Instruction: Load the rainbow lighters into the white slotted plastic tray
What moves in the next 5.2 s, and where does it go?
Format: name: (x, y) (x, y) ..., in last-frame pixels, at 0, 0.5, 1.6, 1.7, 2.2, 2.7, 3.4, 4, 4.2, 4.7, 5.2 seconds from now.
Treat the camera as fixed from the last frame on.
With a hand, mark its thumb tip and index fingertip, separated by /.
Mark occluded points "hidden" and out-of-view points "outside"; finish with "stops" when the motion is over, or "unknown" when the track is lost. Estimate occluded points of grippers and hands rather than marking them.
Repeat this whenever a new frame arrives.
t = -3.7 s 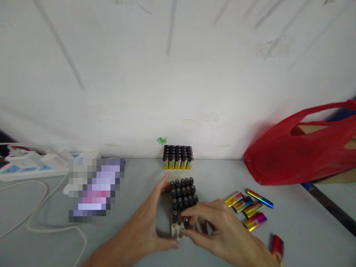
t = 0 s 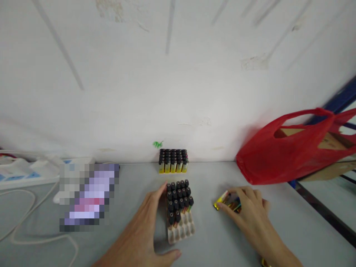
white slotted plastic tray: (180, 218) (179, 217) (180, 218) (180, 217) (180, 217) (180, 213) stops
gold and silver lighter: (221, 200) (203, 180) (216, 196) (213, 197) (210, 199) (197, 210) (181, 235) (182, 231) (205, 215) (212, 210) (210, 208)
left hand: (170, 242)/(166, 186) (173, 240)/(159, 181) (175, 244)/(156, 183) (174, 243)/(156, 184) (175, 244)/(157, 183) (172, 238)/(158, 182) (178, 235)/(161, 182) (176, 236)/(160, 183) (173, 239)/(159, 183) stops
right hand: (220, 202)/(226, 195) (201, 181)/(200, 180) (212, 183)/(219, 209) (210, 186)/(217, 211) (208, 186)/(211, 214) (203, 211)/(191, 213) (178, 251)/(172, 236) (183, 239)/(175, 227) (213, 200)/(199, 208) (208, 196)/(215, 224) (209, 196)/(214, 224)

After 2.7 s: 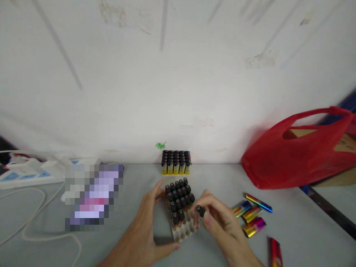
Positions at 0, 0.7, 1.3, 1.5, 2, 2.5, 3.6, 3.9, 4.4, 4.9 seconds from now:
gold and silver lighter: (199, 214) (182, 239) (184, 235) (208, 219) (214, 214) (213, 212) (182, 238) (179, 231) (172, 232) (172, 232)
right hand: (205, 215)/(193, 217) (179, 256)/(173, 239) (184, 244)/(176, 230) (216, 203)/(201, 212) (211, 199)/(218, 229) (212, 199)/(217, 228) (179, 248)/(173, 235) (181, 240)/(180, 230) (244, 189)/(244, 192) (264, 204)/(263, 201)

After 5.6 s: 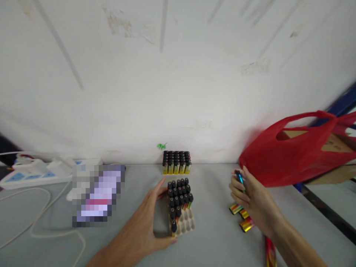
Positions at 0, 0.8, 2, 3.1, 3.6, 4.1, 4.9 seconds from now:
blue and gold lighter: (241, 182) (212, 194) (208, 196) (184, 226) (179, 226) stops
red and gold lighter: (270, 252) (270, 252) (270, 252) (270, 252) hidden hidden (205, 192)
right hand: (240, 168)/(232, 177) (209, 185)/(215, 207) (206, 186)/(208, 207) (182, 241)/(180, 231) (221, 202)/(219, 198) unknown

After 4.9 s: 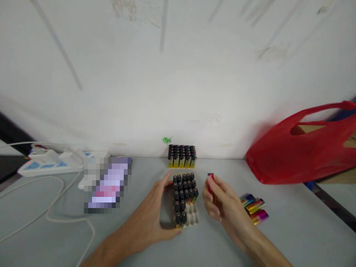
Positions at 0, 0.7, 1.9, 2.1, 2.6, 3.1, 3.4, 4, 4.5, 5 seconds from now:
red and gold lighter: (211, 185) (212, 206) (214, 202) (215, 198) (200, 208) (191, 211) (188, 204) stops
blue and gold lighter: (247, 200) (247, 200) (247, 200) (247, 200) (247, 200) (247, 200) (247, 200) (243, 201) (204, 198) (220, 181)
gold and orange lighter: (255, 206) (255, 206) (255, 206) (255, 206) (255, 206) (255, 206) (255, 206) (230, 205) (211, 204) (213, 204)
magenta and gold lighter: (259, 217) (259, 217) (259, 217) (259, 217) (259, 217) (259, 217) (259, 217) (235, 213) (218, 209) (223, 210)
right hand: (208, 176)/(209, 190) (208, 193)/(212, 218) (209, 189)/(211, 211) (212, 185)/(209, 205) (202, 205)/(200, 205) (190, 218)/(186, 204) (207, 197)/(202, 190) (236, 213)/(238, 190) (203, 208)/(199, 193) (217, 172)/(211, 167)

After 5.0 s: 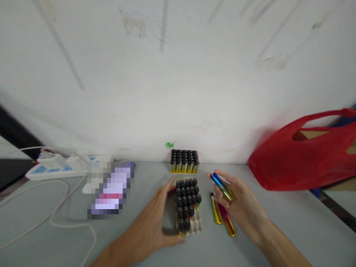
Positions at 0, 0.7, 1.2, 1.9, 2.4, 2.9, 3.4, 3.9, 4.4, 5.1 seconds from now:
blue and gold lighter: (223, 187) (216, 192) (219, 195) (219, 196) (218, 198) (215, 194) (199, 214) (196, 211) stops
gold and orange lighter: (216, 208) (216, 208) (216, 208) (216, 208) (216, 208) (216, 208) (216, 208) (216, 208) (216, 208) (219, 191)
left hand: (180, 239)/(174, 180) (180, 240)/(174, 181) (179, 239)/(174, 181) (179, 240)/(173, 181) (179, 240)/(174, 181) (179, 237)/(174, 181) (188, 244)/(177, 176) (189, 243)/(177, 177) (187, 235)/(174, 178) (186, 240)/(176, 181)
right hand: (221, 178)/(214, 173) (215, 180)/(211, 196) (219, 183)/(221, 210) (217, 184)/(220, 210) (216, 185)/(219, 210) (216, 182)/(209, 197) (200, 208)/(195, 208) (196, 216)/(194, 209) (214, 185)/(217, 190) (220, 179)/(214, 184)

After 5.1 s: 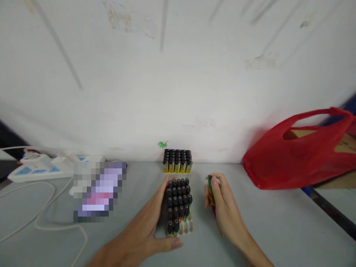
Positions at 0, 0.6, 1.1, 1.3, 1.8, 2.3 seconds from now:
gold and orange lighter: (211, 191) (210, 195) (209, 194) (208, 194) (209, 196) (202, 203)
right hand: (212, 179)/(206, 185) (206, 186)/(212, 207) (206, 183)/(210, 207) (206, 183)/(210, 207) (204, 190)/(210, 209) (205, 186)/(196, 202)

